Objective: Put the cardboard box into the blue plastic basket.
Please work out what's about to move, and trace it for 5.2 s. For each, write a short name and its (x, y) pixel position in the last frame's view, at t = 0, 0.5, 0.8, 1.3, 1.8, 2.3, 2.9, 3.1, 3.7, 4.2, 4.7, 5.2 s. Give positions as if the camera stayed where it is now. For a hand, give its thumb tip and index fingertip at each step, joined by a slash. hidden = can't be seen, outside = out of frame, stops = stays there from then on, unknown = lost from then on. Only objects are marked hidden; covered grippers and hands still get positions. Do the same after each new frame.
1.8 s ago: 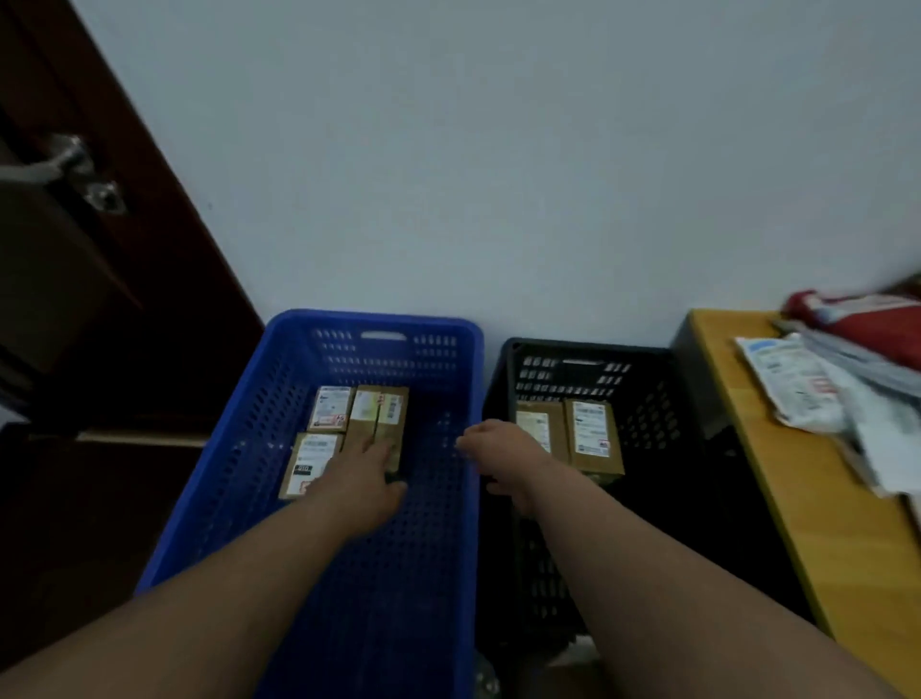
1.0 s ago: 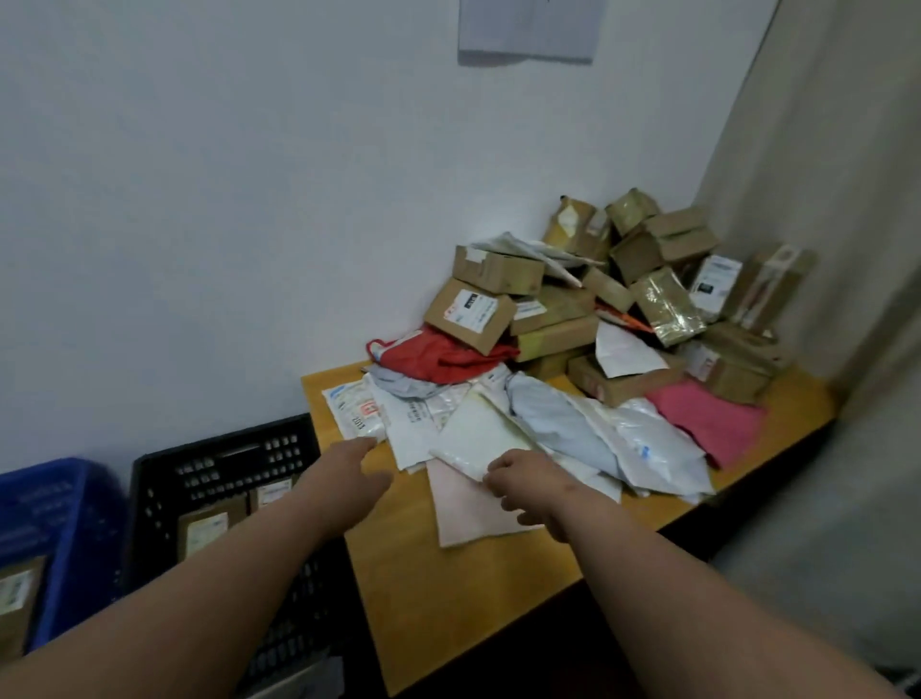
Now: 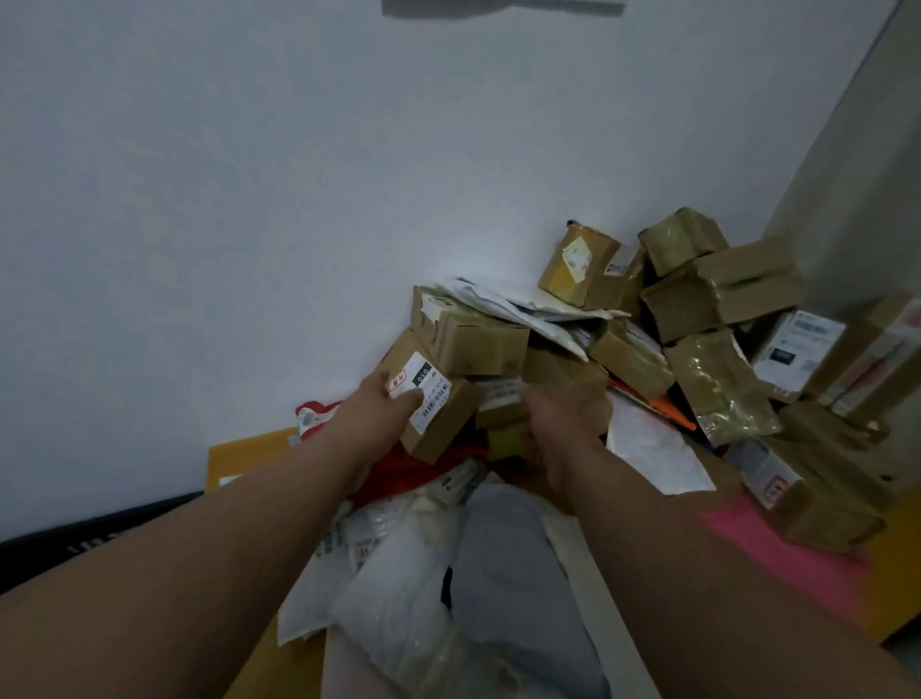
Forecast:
tape-wrapped cardboard box: (469, 336) (475, 337) (483, 361) (440, 475) (386, 556) outside outside outside outside outside outside outside
left hand: (417, 386)/(392, 369) (455, 328)/(467, 331) (456, 346)/(443, 368) (386, 586)/(395, 511) (330, 691)/(318, 623) outside outside outside outside outside outside outside
right hand: (520, 389)/(505, 402) (513, 356)/(504, 349) (539, 352)/(524, 369) (510, 554)/(486, 526) (471, 638)/(452, 590) outside outside outside outside outside outside outside

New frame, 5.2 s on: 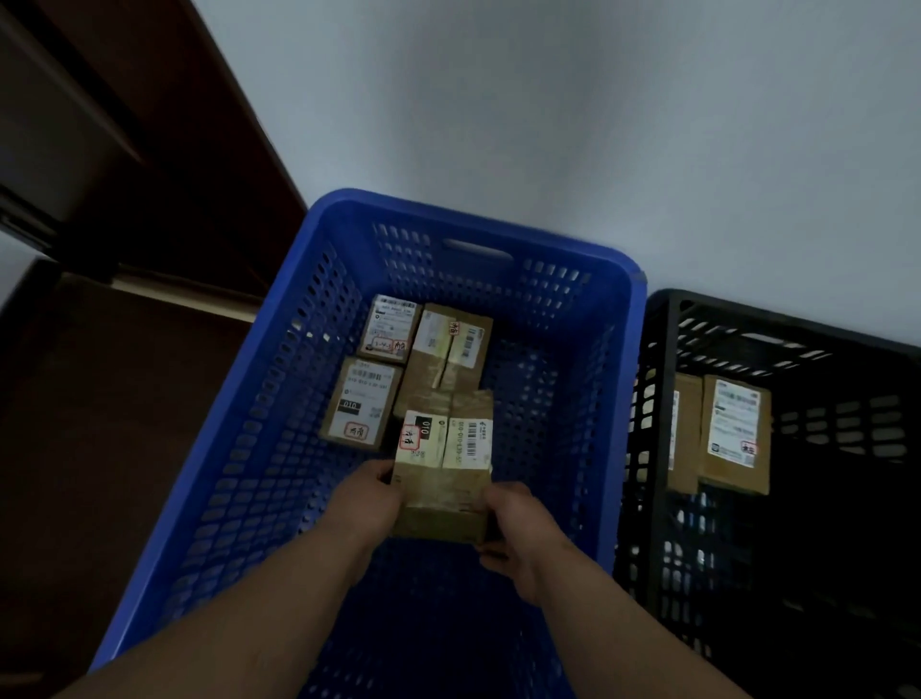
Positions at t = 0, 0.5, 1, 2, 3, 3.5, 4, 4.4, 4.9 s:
tape-wrapped cardboard box: (443, 466) (393, 370) (376, 329) (407, 332) (521, 390) (520, 378) (530, 381) stops
left hand: (404, 483)/(408, 462) (342, 398)/(350, 373) (353, 396)/(345, 363) (416, 431)/(414, 381) (465, 453)/(474, 417) (450, 459)/(454, 419) (469, 468)/(455, 418) (648, 588)/(614, 481) outside
right hand: (477, 503)/(477, 494) (414, 416)/(428, 397) (385, 382)/(397, 358) (441, 380)/(443, 360) (501, 436)/(495, 431) (493, 434)/(492, 429) (535, 445)/(504, 431) (828, 635)/(809, 564) unknown

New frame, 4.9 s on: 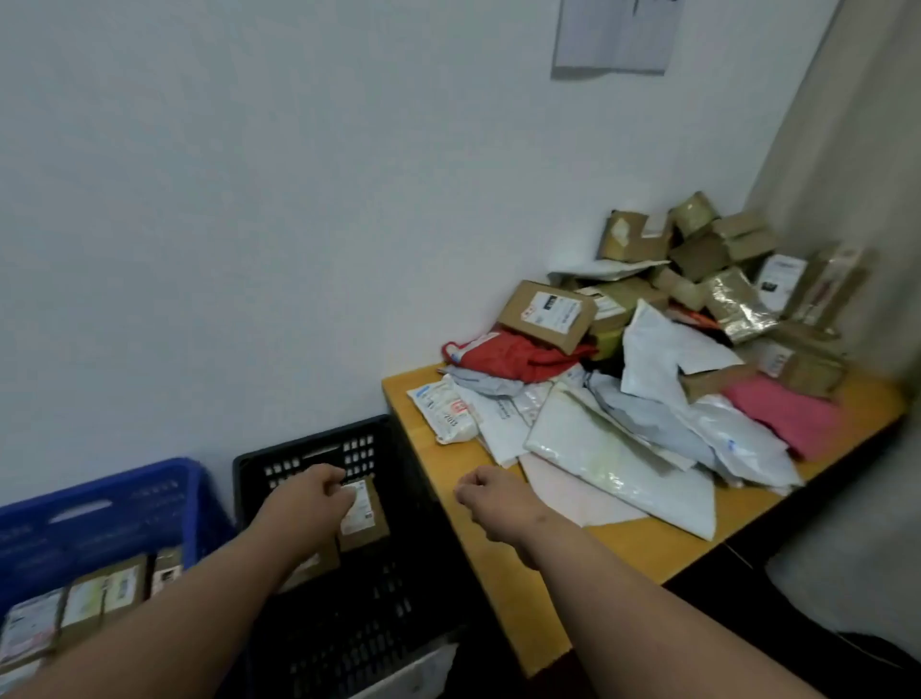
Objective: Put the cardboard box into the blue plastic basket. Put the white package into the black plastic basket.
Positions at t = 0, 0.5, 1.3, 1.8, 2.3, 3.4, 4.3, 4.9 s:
smooth flat cardboard box: (547, 314) (547, 314) (550, 315) (546, 325) (409, 394) outside (67, 614) (85, 604)
left hand: (351, 483)/(343, 468) (567, 395)/(541, 381) (521, 346)/(500, 341) (512, 296)/(518, 317) (384, 441)/(372, 421) outside (23, 677)/(21, 665) (53, 660)/(54, 655)
right hand: (456, 485)/(461, 497) (644, 375)/(641, 385) (560, 327)/(571, 335) (592, 303)/(579, 308) (459, 386)/(441, 401) outside (84, 652)/(108, 612) (91, 650)/(122, 617)

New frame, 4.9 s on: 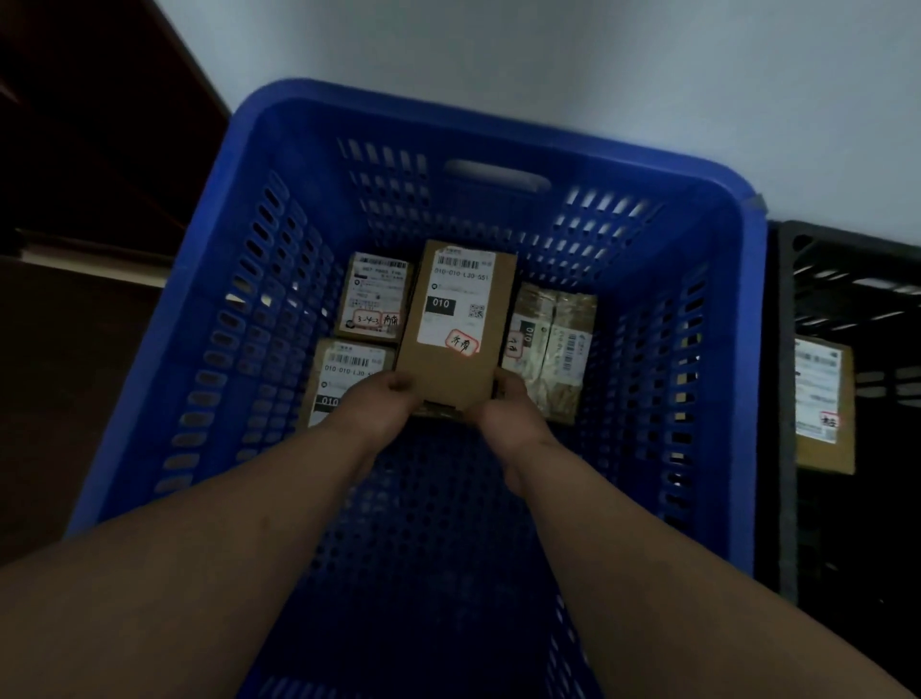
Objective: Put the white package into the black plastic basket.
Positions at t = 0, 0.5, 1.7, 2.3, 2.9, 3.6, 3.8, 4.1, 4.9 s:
left hand: (421, 391)/(410, 368) (436, 449)/(398, 420) unknown
right hand: (462, 407)/(486, 367) (500, 451)/(512, 405) unknown

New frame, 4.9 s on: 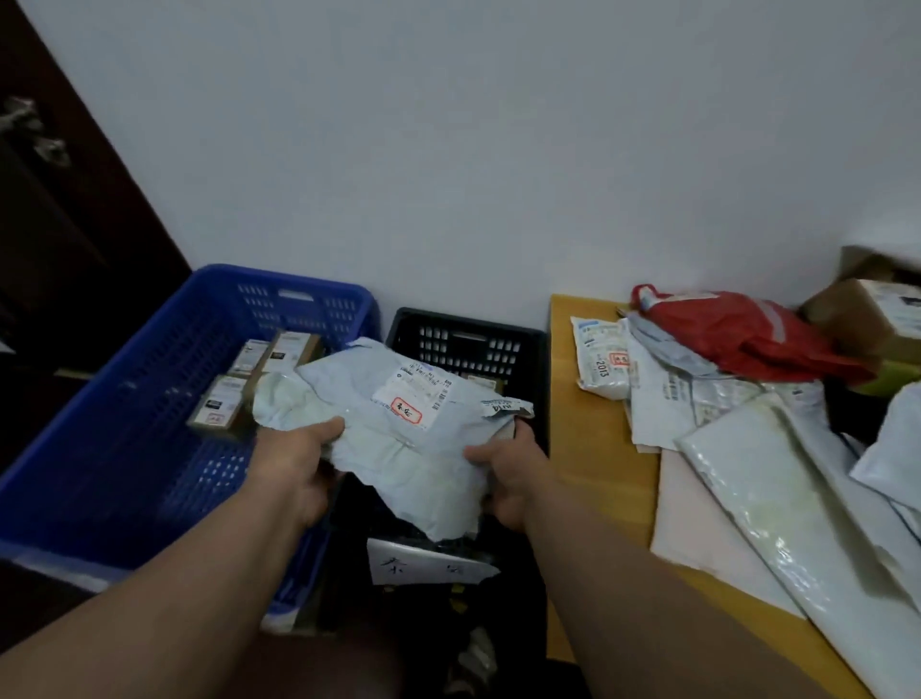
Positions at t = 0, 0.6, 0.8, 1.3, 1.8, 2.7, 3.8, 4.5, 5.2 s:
grayish-white poly mailer: (400, 429) (440, 493) (438, 504) (438, 516) (437, 500) (449, 469) stops
long glossy white bubble mailer: (806, 533) (806, 533) (806, 533) (806, 533) (806, 533) (806, 533) outside outside (512, 383)
left hand: (349, 420)/(334, 402) (390, 479)/(392, 466) (393, 483)/(390, 481) (406, 532)/(417, 504) (428, 483)/(426, 474) (666, 458)/(643, 432) (748, 445)/(714, 430) (822, 470)/(795, 440) (493, 390)/(486, 377)
right hand: (460, 457)/(482, 416) (483, 458)/(484, 438) (477, 475)/(486, 451) (435, 523)/(443, 510) (445, 475)/(452, 475) (788, 500)/(788, 489) outside outside/(914, 446) (585, 408)/(591, 396)

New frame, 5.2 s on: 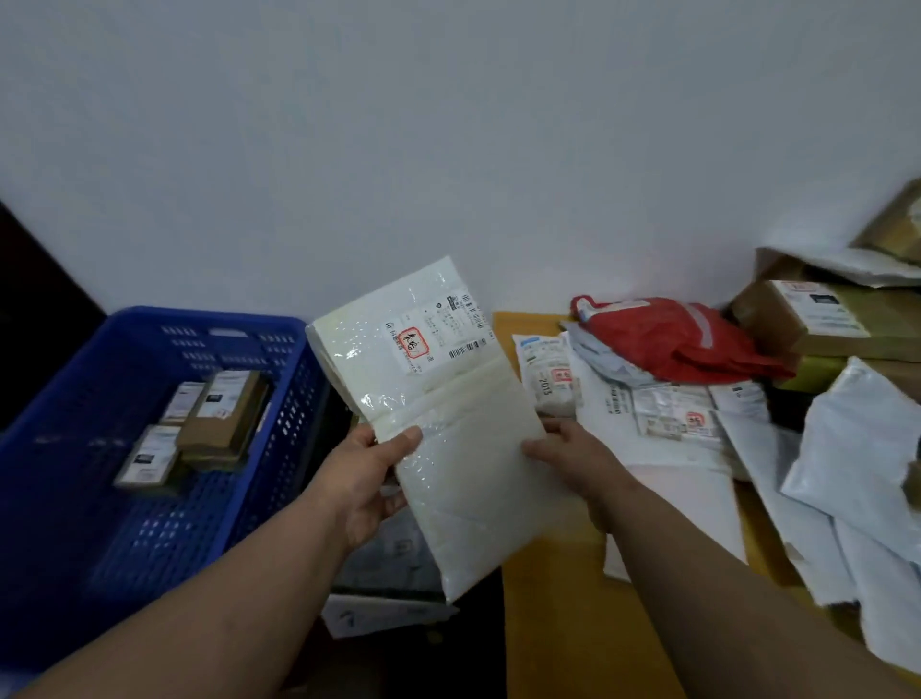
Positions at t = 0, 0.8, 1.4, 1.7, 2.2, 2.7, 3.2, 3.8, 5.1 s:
long glossy white bubble mailer: (439, 425) (384, 453) (392, 501) (395, 526) (392, 521) (396, 539) (392, 512) (408, 548) (408, 548)
pinkish-white padded mailer: (684, 512) (684, 512) (684, 512) (684, 512) (684, 512) (684, 512) (684, 512) (684, 512) (620, 519)
left hand: (423, 432)/(417, 416) (316, 437)/(295, 414) (371, 489)/(360, 453) (373, 543)/(364, 492) (375, 544)/(380, 508) (379, 541)/(384, 507) (379, 514)/(373, 488) (425, 473)/(415, 444) (591, 597)/(555, 565)
right hand: (521, 438)/(529, 422) (414, 410)/(390, 394) (406, 460)/(398, 461) (399, 496)/(393, 481) (404, 533)/(409, 484) (416, 547)/(413, 499) (403, 522)/(409, 501) (481, 477)/(483, 461) (690, 589)/(669, 570)

